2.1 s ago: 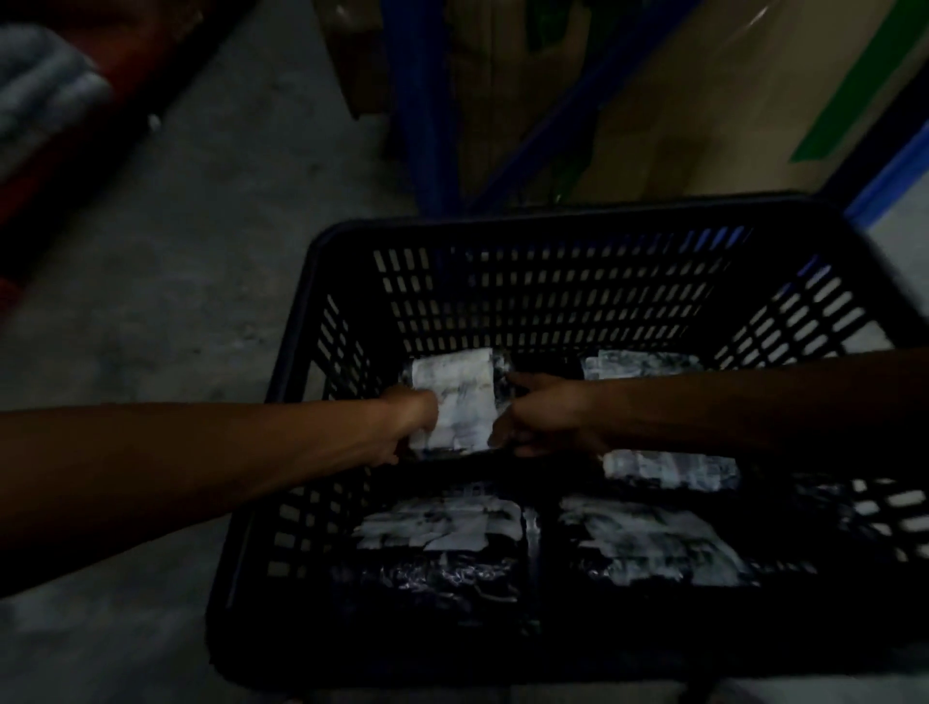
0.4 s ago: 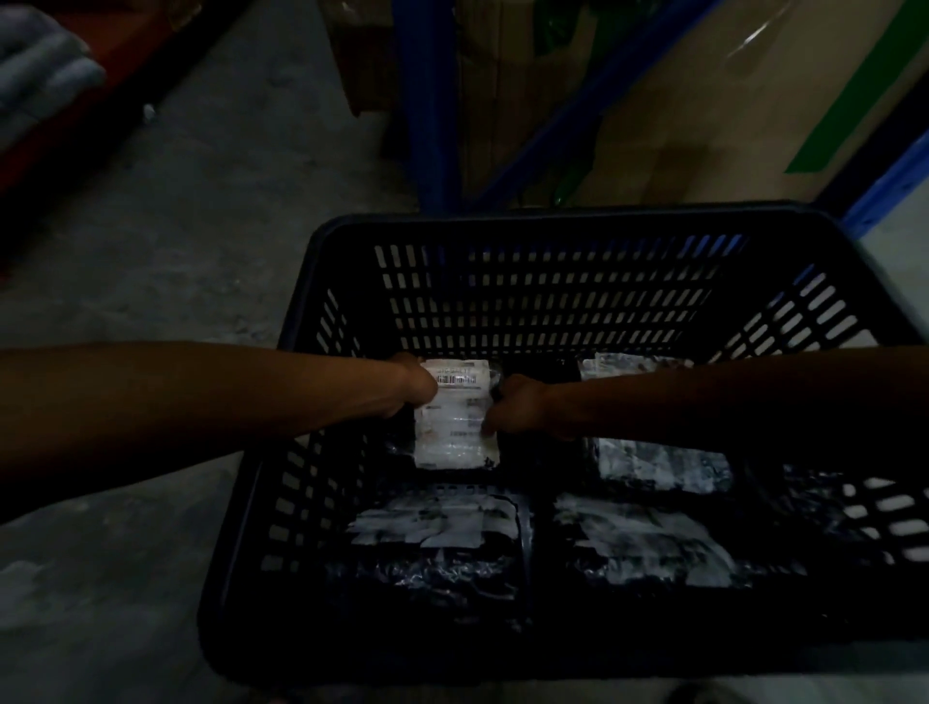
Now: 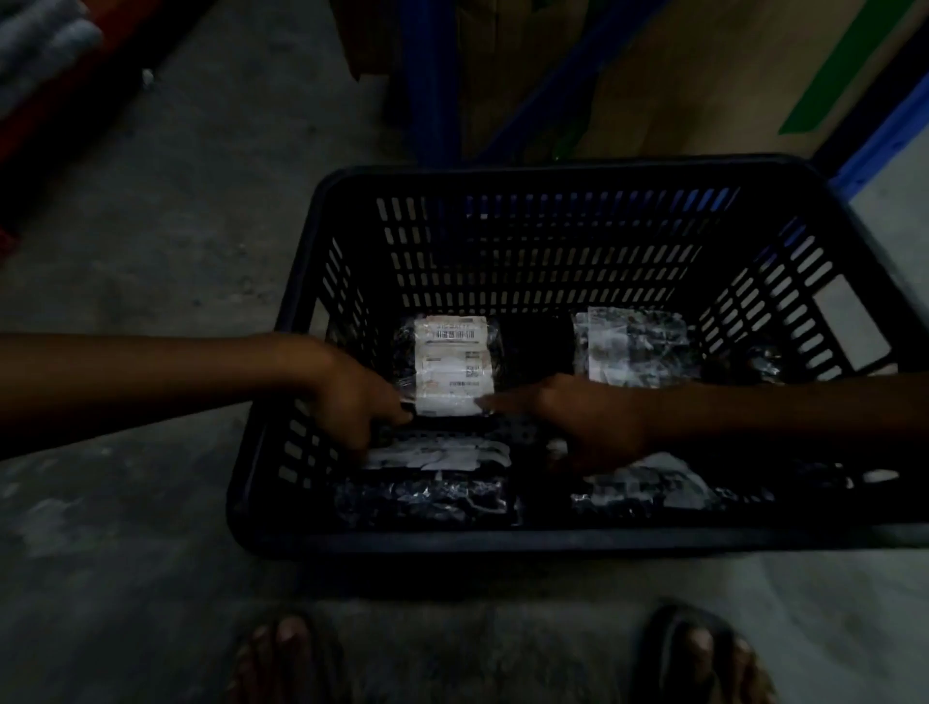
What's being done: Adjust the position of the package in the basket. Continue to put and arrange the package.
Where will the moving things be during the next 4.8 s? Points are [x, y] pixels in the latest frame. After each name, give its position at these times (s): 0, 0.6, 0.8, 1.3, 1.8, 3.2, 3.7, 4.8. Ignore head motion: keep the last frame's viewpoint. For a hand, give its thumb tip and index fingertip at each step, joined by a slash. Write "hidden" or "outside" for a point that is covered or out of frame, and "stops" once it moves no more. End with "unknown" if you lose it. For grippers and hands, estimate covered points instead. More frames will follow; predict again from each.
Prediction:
black wrapped package with pale label: [433, 472] [450, 451] [478, 402] [447, 340] [450, 342] [460, 377] stops
bulky black package with barcode label: [636, 351] [636, 351] [636, 351] [636, 351] [636, 351] [631, 273] [450, 294] [462, 301]
black wrapped package with white label: hidden hidden hidden hidden hidden [617, 384] [617, 384] [602, 352]
left hand: [367, 452]/[403, 421] [370, 475]/[373, 460] [389, 358]/[390, 379] [419, 329]/[409, 313] [433, 336]/[410, 340] [584, 177]/[574, 219] [413, 286]/[409, 280] [552, 375]/[560, 333]
right hand: [531, 464]/[480, 387] [488, 457]/[457, 399] [514, 328]/[500, 287] [486, 296]/[486, 305] [474, 324]/[480, 319] [722, 178]/[679, 231] [472, 287]/[480, 281] [624, 369]/[636, 328]

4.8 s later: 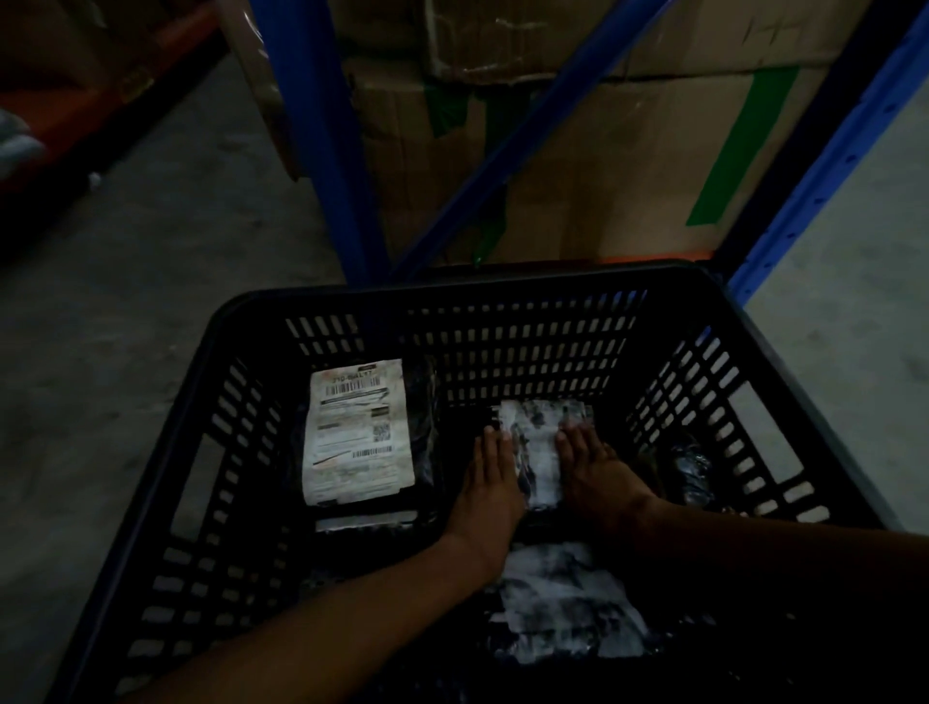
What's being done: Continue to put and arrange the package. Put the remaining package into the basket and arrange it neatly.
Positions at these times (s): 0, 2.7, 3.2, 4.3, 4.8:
black wrapped package with barcode label: [566, 604] [570, 605] [574, 443] [536, 456] [551, 487]
black package with crumpled label: [682, 476] [682, 476] [682, 476] [682, 476] [683, 529]
black wrapped package with white label: [539, 453] [533, 524] stops
left hand: [489, 481]/[496, 432] [549, 626]/[507, 633] [522, 385]/[535, 406] [582, 458]/[534, 394] unknown
right hand: [564, 468]/[574, 421] [627, 615]/[621, 605] [617, 327]/[600, 372] [606, 411]/[596, 348] [709, 524]/[648, 506]

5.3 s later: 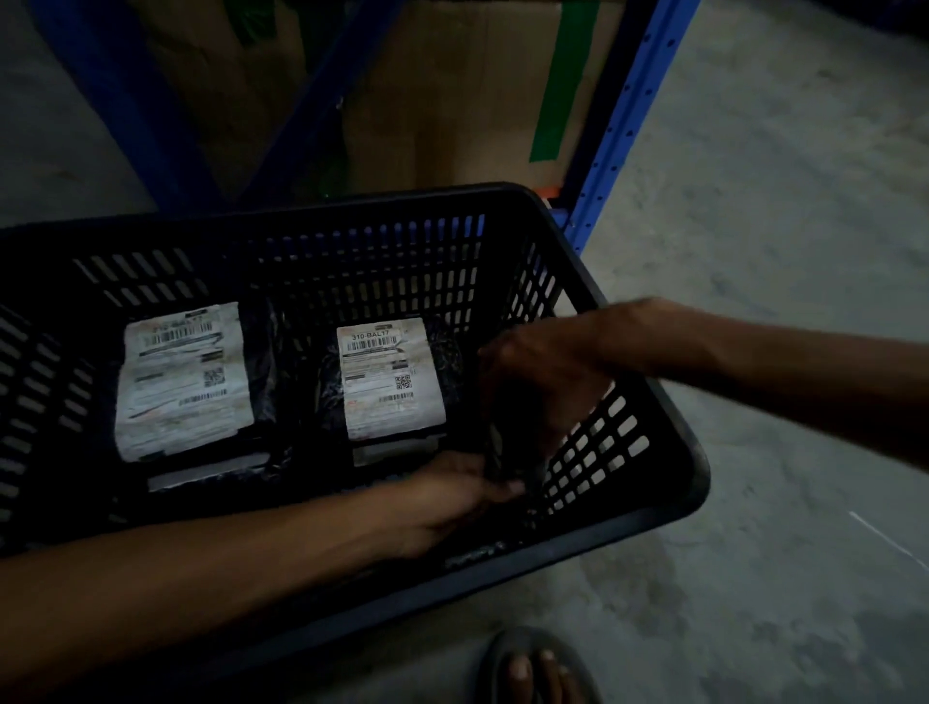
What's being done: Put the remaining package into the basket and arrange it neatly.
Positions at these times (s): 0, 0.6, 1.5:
black package with crumpled label: [515, 428] [347, 308] [387, 338]
left hand: [522, 497]/[530, 486] [297, 301]/[312, 307] [357, 330]/[332, 295]
right hand: [539, 436]/[513, 410] [369, 219]/[381, 280] [444, 257]/[469, 244]

